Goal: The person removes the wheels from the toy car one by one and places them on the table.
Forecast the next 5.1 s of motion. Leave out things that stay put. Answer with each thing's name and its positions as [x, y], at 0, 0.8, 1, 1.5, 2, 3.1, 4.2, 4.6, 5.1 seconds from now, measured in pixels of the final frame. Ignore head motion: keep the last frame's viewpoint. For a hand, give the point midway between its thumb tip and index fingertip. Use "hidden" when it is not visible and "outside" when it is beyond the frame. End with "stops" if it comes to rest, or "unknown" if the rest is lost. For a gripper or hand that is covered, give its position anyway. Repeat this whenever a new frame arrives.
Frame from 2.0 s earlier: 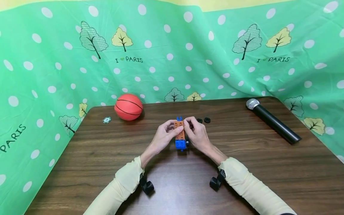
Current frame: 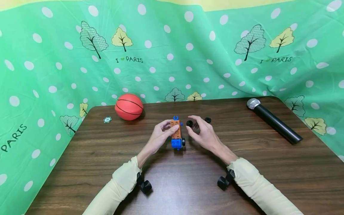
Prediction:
orange and blue toy car: [176, 133] [176, 133] [176, 133] [176, 133] [176, 133] [177, 132] [178, 126] stops
black toy wheel: [190, 124] [202, 123] [208, 121] [215, 119] [216, 119] hidden [215, 119] stops
right hand: [194, 123] [206, 123] [212, 122] [220, 119] [221, 119] [209, 123] [190, 132] stops

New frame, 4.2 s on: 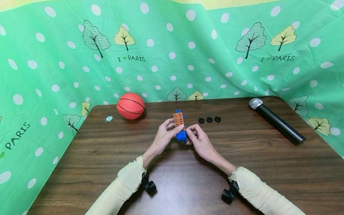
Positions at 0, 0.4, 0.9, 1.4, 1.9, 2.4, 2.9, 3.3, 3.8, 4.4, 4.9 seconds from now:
orange and blue toy car: [180, 126] [179, 124] [179, 126] [180, 127] [178, 128] [176, 126] [175, 126] [175, 126] [175, 126] stops
black toy wheel: [188, 136] hidden hidden hidden [187, 135] [189, 132] [191, 131] [196, 128] [206, 125] [216, 121] [225, 118]
left hand: [186, 122] [185, 121] [186, 122] [186, 123] [184, 124] [182, 122] [182, 122] [181, 123] stops
right hand: [192, 131] [190, 131] [191, 133] [191, 135] [190, 135] [192, 131] [195, 131] [200, 129] [211, 125] [222, 122] [230, 118]

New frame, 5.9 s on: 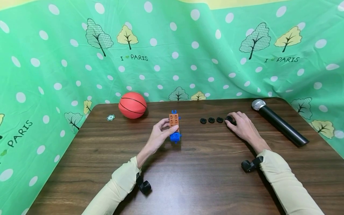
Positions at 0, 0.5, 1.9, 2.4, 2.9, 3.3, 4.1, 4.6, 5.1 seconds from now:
orange and blue toy car: [175, 127] [175, 127] [182, 144] [187, 135] [186, 136] [184, 137] [178, 130] stops
left hand: [181, 124] [181, 124] [192, 140] [185, 135] [181, 138] [178, 138] [174, 131] stops
right hand: [234, 119] [234, 119] [194, 140] [202, 135] [201, 138] [199, 138] [192, 131] stops

